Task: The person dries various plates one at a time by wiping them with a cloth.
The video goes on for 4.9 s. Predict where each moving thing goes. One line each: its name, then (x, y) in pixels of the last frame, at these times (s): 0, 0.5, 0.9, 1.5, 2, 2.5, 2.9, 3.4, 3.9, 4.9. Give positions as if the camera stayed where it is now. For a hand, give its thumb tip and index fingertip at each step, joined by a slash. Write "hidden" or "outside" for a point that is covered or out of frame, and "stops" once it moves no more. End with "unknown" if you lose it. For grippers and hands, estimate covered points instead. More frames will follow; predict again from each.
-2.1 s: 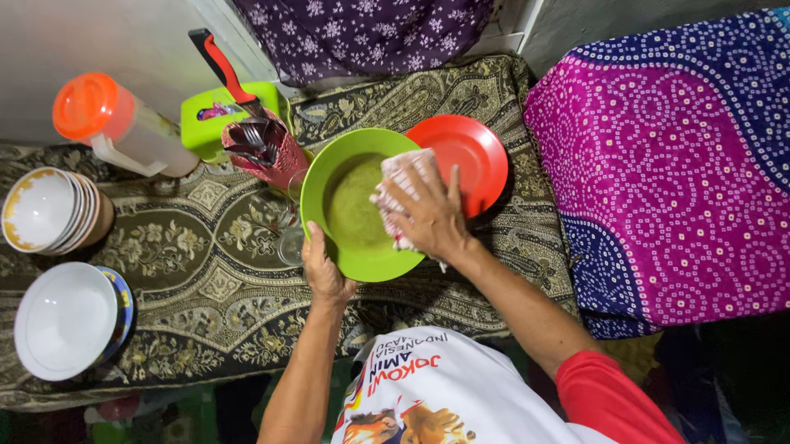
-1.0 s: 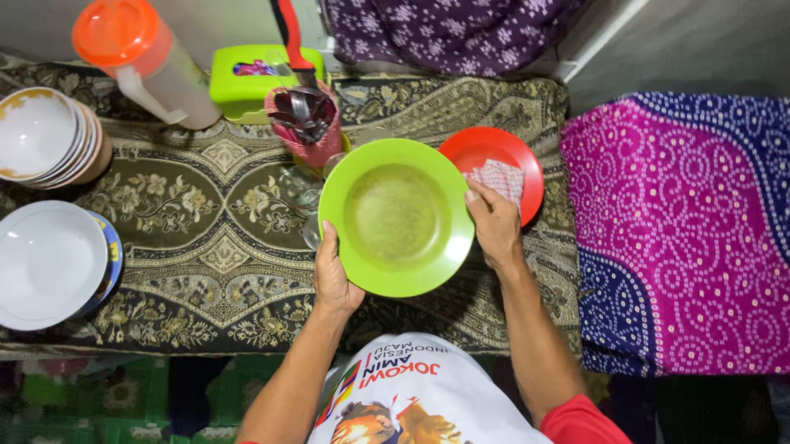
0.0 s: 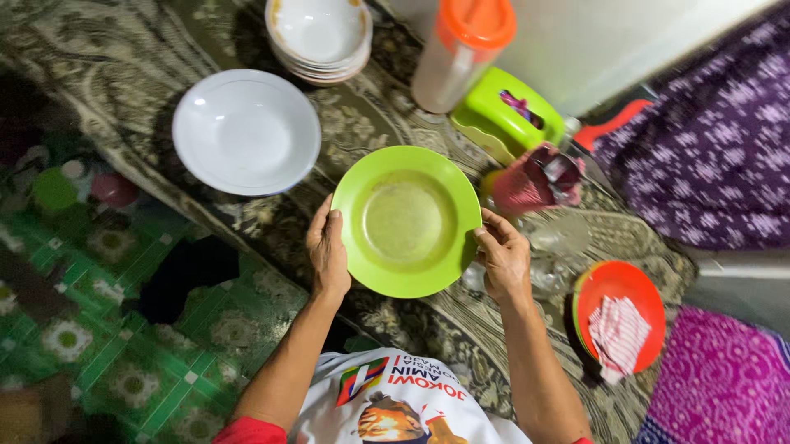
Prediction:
stained green plate: (406, 221) (316, 188) (272, 165) (279, 157) (284, 156) (283, 154) (277, 145) (297, 139) stops
red plate: (621, 317) (621, 317) (621, 317) (621, 317) (621, 317) (621, 317) (621, 317) (621, 317) (621, 317) (631, 344)
red-and-white checked cloth: (618, 335) (618, 335) (618, 335) (618, 335) (618, 335) (618, 335) (618, 335) (618, 335) (618, 335) (633, 352)
left hand: (332, 212)/(336, 195) (257, 191)/(249, 177) (217, 167)/(207, 156) (234, 156)/(227, 142) (236, 153)/(230, 140) (231, 154)/(224, 141) (231, 134)/(207, 112) (404, 190)/(409, 176) (583, 330)/(583, 311) (590, 336)/(592, 292)
right hand: (479, 231)/(478, 213) (393, 188)/(396, 171) (346, 170)/(348, 158) (347, 163)/(345, 154) (349, 159)/(352, 155) (349, 157)/(350, 151) (352, 157)/(359, 151) (441, 184)/(436, 172) (606, 309)/(593, 288) (601, 354)/(636, 342)

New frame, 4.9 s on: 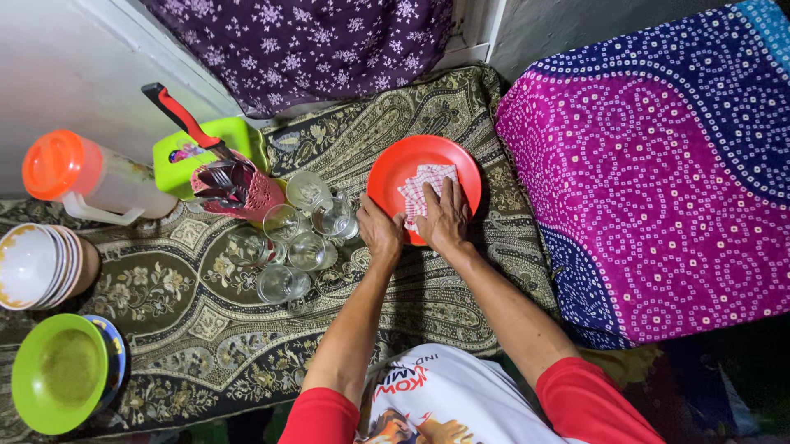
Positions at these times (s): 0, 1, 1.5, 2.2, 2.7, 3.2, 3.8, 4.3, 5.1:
red plate: (423, 189) (421, 199) (426, 217) (399, 267) (370, 301) (328, 309) (339, 328) (382, 325) (379, 282)
red-and-white checked cloth: (427, 194) (418, 197) (400, 207) (394, 243) (383, 284) (373, 304) (352, 299) (341, 295) (372, 298)
left hand: (403, 215)/(359, 193) (385, 220)/(369, 214) (375, 227)/(377, 211) (339, 272)/(359, 249) (316, 300)/(338, 275) (281, 306)/(304, 285) (303, 341)/(313, 304) (336, 312)/(355, 287) (311, 289)/(340, 265)
right hand: (417, 219)/(428, 182) (412, 218)/(421, 181) (396, 229)/(407, 189) (393, 226)/(422, 191) (374, 278)/(384, 244) (362, 304)/(373, 267) (342, 269)/(364, 236) (322, 302)/(324, 265) (362, 306)/(349, 266)

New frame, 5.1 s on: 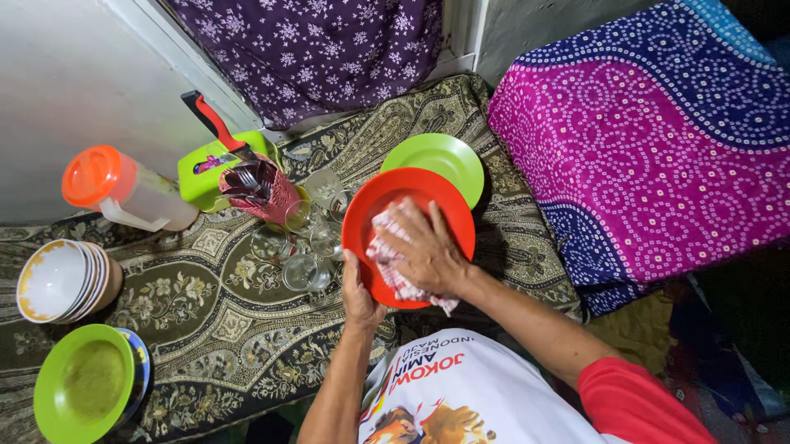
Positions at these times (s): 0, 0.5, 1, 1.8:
red plate: (409, 237) (401, 229) (410, 244) (408, 255)
red-and-white checked cloth: (402, 255) (401, 245) (421, 230) (382, 231)
right hand: (393, 268)/(379, 230) (392, 243)/(397, 210) (418, 240)/(412, 208) (377, 243)/(373, 206)

